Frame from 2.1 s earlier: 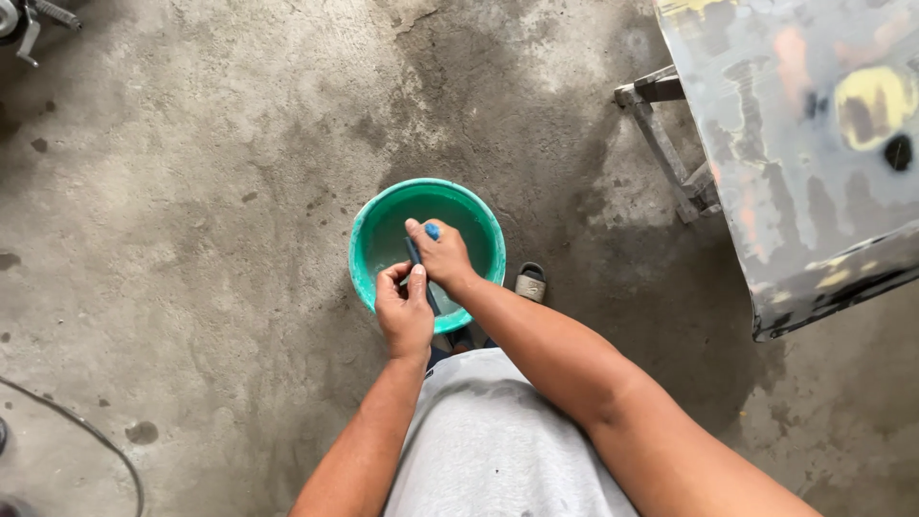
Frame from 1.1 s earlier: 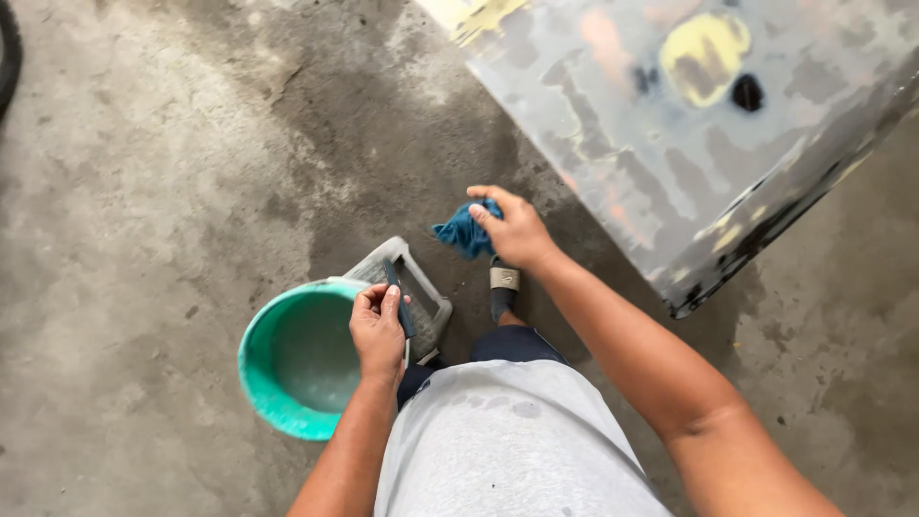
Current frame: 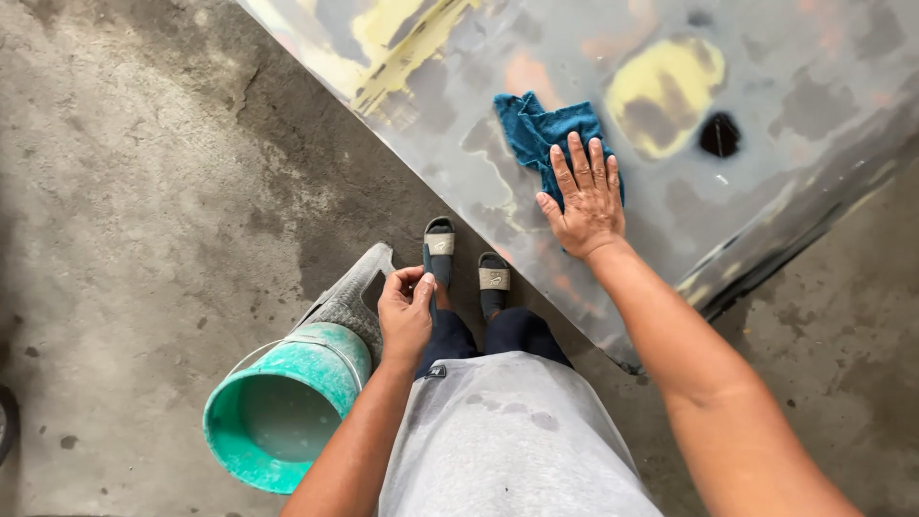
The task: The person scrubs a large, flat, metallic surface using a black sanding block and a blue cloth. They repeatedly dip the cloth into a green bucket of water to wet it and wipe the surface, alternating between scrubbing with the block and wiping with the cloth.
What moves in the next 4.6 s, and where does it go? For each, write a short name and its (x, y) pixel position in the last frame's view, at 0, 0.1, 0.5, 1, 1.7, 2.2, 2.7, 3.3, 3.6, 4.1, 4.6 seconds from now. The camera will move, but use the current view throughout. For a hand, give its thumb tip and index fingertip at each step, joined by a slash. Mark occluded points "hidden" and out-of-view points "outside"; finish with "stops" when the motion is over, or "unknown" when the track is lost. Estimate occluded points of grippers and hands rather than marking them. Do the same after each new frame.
black sanding block: (429, 279) (423, 269) (393, 225) (415, 143) (523, 196) (503, 145) (507, 123) (594, 160) (565, 91) (527, 53) (432, 119)
blue cloth: (557, 144) (553, 142) (458, 87) (559, 226) (689, 217) (695, 187) stops
left hand: (429, 277)/(425, 271) (423, 271)/(419, 266) (393, 223)/(389, 217) (421, 150)/(416, 130) (518, 213)/(532, 190) (512, 182)/(525, 152) (517, 154)/(523, 123) (594, 210)/(601, 167) (588, 149)/(584, 102) (570, 113)/(540, 65) (466, 152)/(431, 112)
right hand: (539, 200)/(552, 148) (525, 191)/(547, 138) (417, 141)/(429, 81) (540, 273)/(565, 234) (651, 219)/(700, 204) (656, 191)/(702, 170) (657, 191)/(701, 170) (657, 191)/(703, 170) (657, 192)/(702, 171) (660, 193)/(703, 172) (653, 193)/(701, 173)

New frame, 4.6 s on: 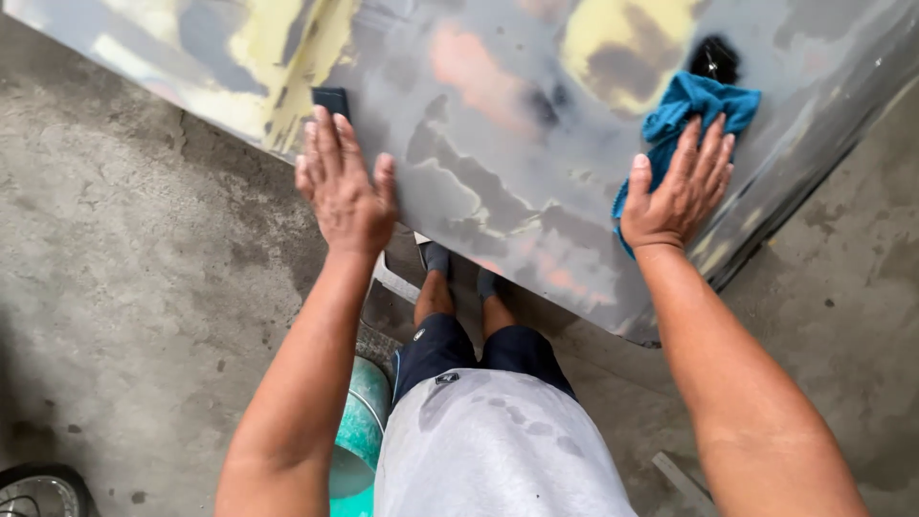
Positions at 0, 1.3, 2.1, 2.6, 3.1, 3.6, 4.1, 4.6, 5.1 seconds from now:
black sanding block: (336, 126) (412, 162) (357, 14) (521, 6) outside outside (363, 82) (358, 78) (621, 176)
blue cloth: (689, 136) (613, 76) outside outside outside outside outside (568, 53) (766, 132)
left hand: (390, 156)/(333, 117) (455, 219)/(414, 156) (427, 58)/(359, 4) (552, 106)/(538, 6) outside outside (404, 142)/(371, 74) (405, 134)/(364, 63) (612, 241)/(640, 175)
right hand: (638, 155)/(699, 116) (573, 118)/(622, 65) outside outside outside outside outside (547, 114)/(571, 47) (715, 160)/(774, 125)

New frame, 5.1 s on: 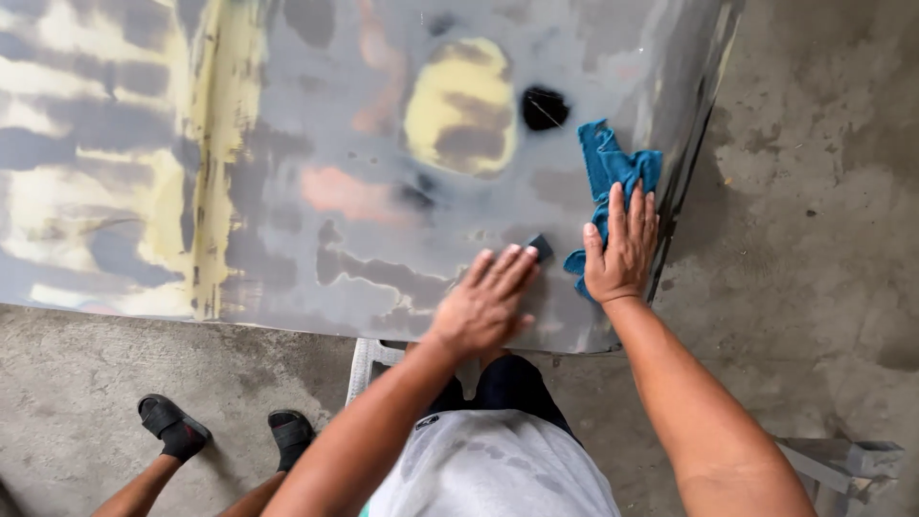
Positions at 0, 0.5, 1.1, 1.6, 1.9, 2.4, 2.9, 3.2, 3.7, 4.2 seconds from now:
black sanding block: (517, 267) (556, 293) (557, 335) (542, 337) (390, 281) (331, 287) (299, 276) (462, 250) (465, 216) (337, 256)
blue cloth: (616, 191) (620, 191) (615, 193) (614, 186) (616, 184) (610, 181) (424, 246) (603, 124) (593, 112) (593, 115)
left hand: (531, 321)/(531, 262) (572, 344)/(564, 287) (572, 385)/(566, 331) (566, 387)/(553, 335) (431, 301)/(391, 267) (384, 293)/(326, 273) (354, 280)/(297, 260) (497, 307)/(471, 242) (498, 272)/(481, 209) (394, 303)/(363, 252)
right hand: (588, 224)/(620, 183) (597, 226)/(621, 185) (589, 228)/(613, 188) (585, 225)/(614, 185) (585, 225)/(617, 183) (560, 217)/(600, 167) (441, 303)/(412, 263) (541, 148)/(588, 105) (535, 152)/(572, 104) (536, 148)/(575, 101)

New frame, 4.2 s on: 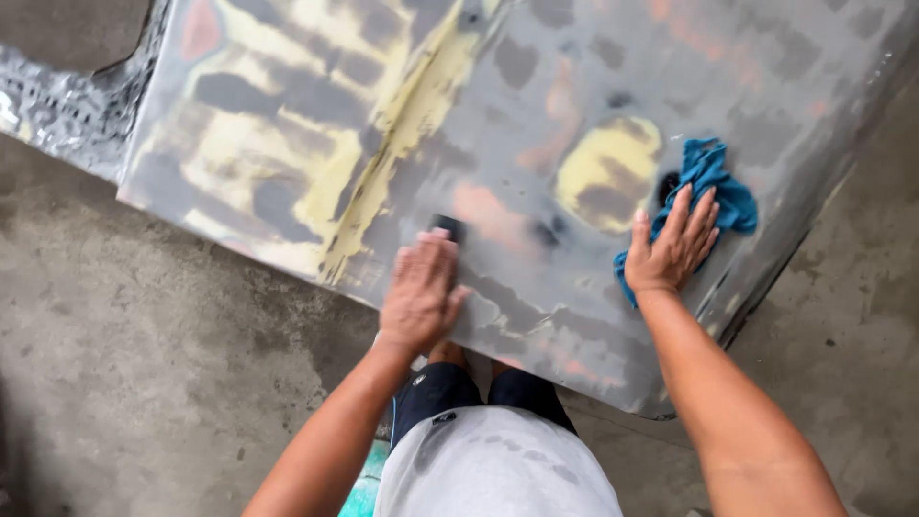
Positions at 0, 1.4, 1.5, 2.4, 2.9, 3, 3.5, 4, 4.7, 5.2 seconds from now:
black sanding block: (438, 248) (321, 411) (303, 432) (275, 491) (271, 458) (269, 460) (263, 481) (273, 477) (227, 491) (210, 502)
blue cloth: (701, 204) (404, 313) (398, 315) (206, 466) (252, 391) (270, 381) (218, 482) (245, 436) (213, 479) (209, 478)
left hand: (474, 308)/(462, 252) (321, 422)/(310, 394) (304, 448)/(295, 417) (274, 502)/(257, 479) (270, 466)/(260, 449) (274, 469)/(262, 451) (246, 475)/(234, 461) (275, 485)/(268, 471) (227, 491)/(213, 476) (217, 510)/(196, 493)
right hand: (638, 214)/(687, 186) (423, 342)/(397, 324) (418, 337)/(394, 324) (200, 450)/(190, 452) (278, 408)/(274, 404) (289, 395)/(285, 388) (174, 484)/(181, 476) (248, 441)/(237, 419) (191, 478)/(206, 467) (173, 456)/(192, 468)

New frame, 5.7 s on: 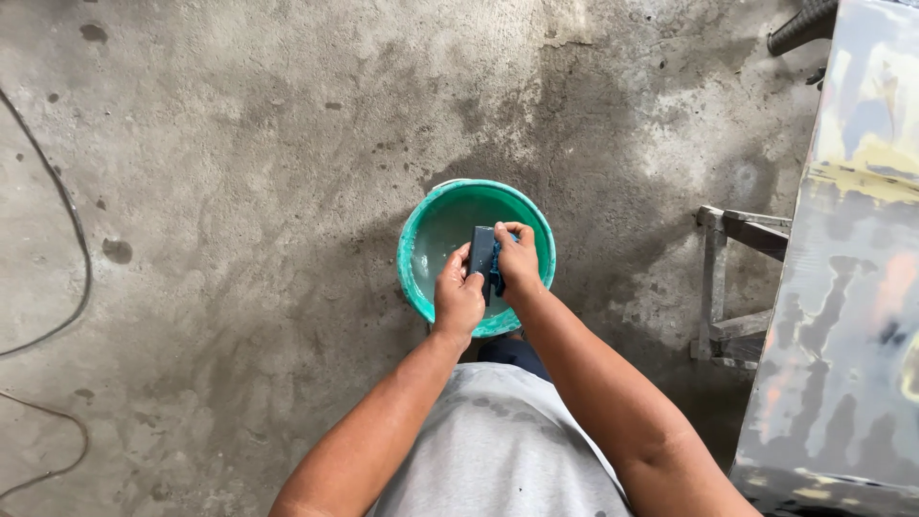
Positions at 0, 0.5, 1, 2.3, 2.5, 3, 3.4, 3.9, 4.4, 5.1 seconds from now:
black sanding block: (481, 263) (457, 258) (474, 259) (452, 259) (459, 287) (528, 337) (571, 355) stops
blue cloth: (500, 263) (498, 267) (492, 252) (499, 260) (527, 315) (673, 429) (761, 458) (795, 500) (758, 470) (712, 434)
left hand: (479, 276)/(476, 243) (458, 268)/(455, 239) (483, 276)/(475, 245) (459, 269)/(460, 246) (474, 306)/(479, 282) (560, 376)/(569, 358) (618, 407)/(627, 386) (624, 405)/(634, 386) stops
right hand: (498, 227)/(501, 230) (494, 227)/(492, 236) (486, 218)/(488, 243) (484, 268)/(504, 233) (537, 306)/(540, 287) (693, 441)/(704, 423) (765, 472)/(781, 460) (811, 510)/(832, 500) (812, 485)/(828, 482) (719, 441)/(716, 440)

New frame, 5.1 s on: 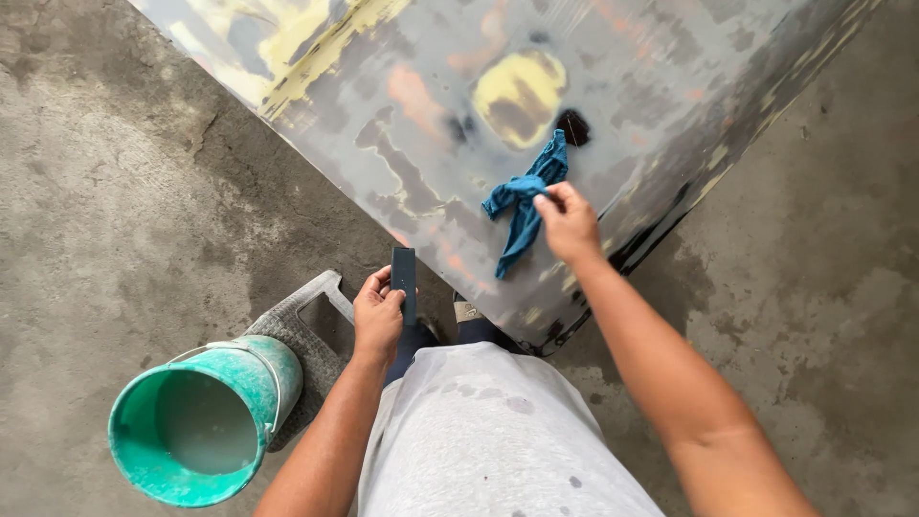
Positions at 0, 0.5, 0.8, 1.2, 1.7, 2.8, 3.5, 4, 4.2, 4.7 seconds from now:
black sanding block: (404, 284) (453, 195) (495, 194) hidden hidden (473, 182) stops
blue cloth: (527, 201) (616, 224) (643, 241) (617, 236) (687, 178) (577, 250) (593, 202) (595, 207) (597, 203) (564, 188)
left hand: (403, 293)/(401, 268) (457, 213)/(458, 184) (517, 238)/(527, 190) (604, 227)/(611, 213) (602, 193)/(606, 173) (497, 293)/(494, 285) (549, 220)/(534, 194) (537, 214)/(530, 209) (539, 221)/(533, 208) (540, 211)/(535, 217)
right hand: (536, 198)/(541, 199) (639, 188)/(631, 182) (656, 225)/(639, 213) (643, 261)/(656, 229) (724, 279)/(731, 266) (606, 343)/(599, 331) (621, 256)/(646, 261) (642, 254)/(654, 254) (651, 230)/(665, 221) (567, 250)/(586, 212)

